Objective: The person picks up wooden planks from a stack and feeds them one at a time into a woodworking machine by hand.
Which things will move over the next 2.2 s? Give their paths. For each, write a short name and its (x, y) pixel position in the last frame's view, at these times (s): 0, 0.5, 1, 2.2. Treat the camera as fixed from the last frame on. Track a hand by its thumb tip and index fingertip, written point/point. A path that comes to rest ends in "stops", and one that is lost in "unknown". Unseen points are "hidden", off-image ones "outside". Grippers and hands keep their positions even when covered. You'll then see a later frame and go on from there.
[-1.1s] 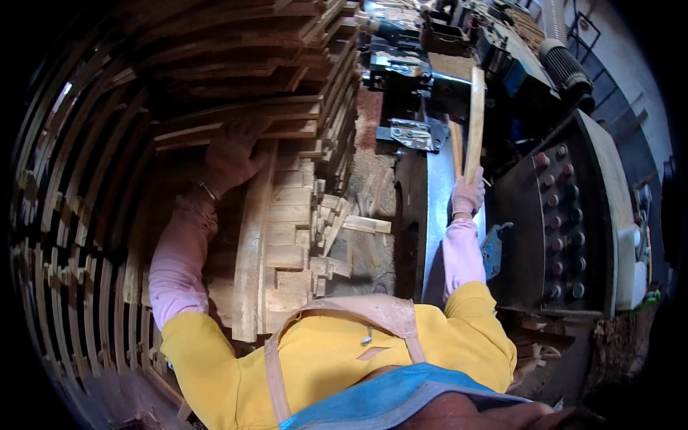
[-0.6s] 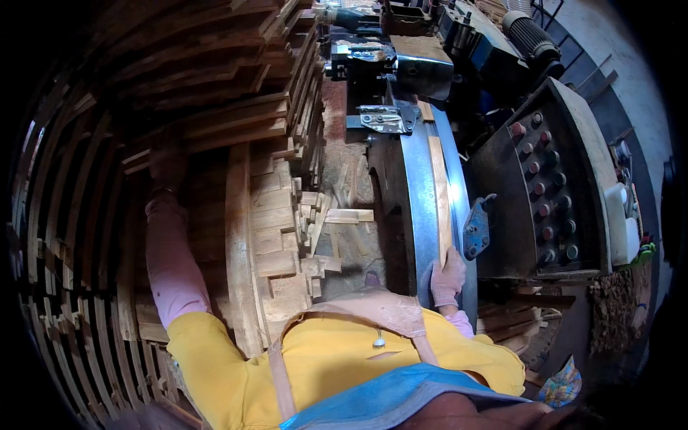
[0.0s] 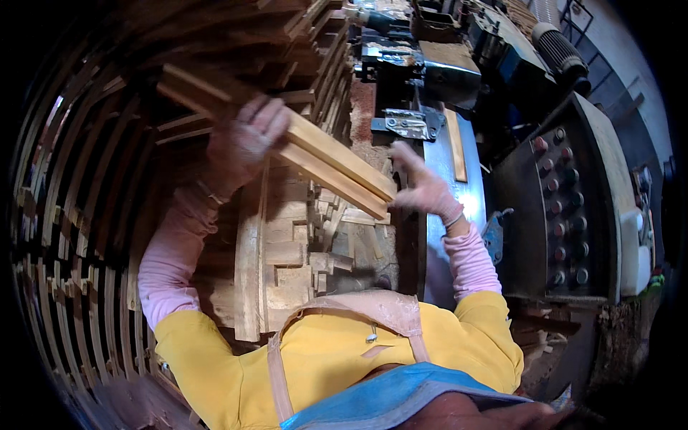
wooden plank: (274, 148) (448, 218) (456, 140) hidden
wooden plank: (288, 127) (458, 217) (471, 110) (453, 134)
pair of wooden planks: (204, 123) (204, 123) (236, 112) (261, 133)
left hand: (272, 135)/(283, 112) (360, 149)/(377, 129) (249, 140)/(243, 102) (225, 135)/(231, 117)
right hand: (396, 196)/(401, 151) (437, 280)/(460, 262) (461, 171)/(479, 158) (400, 156)/(411, 124)

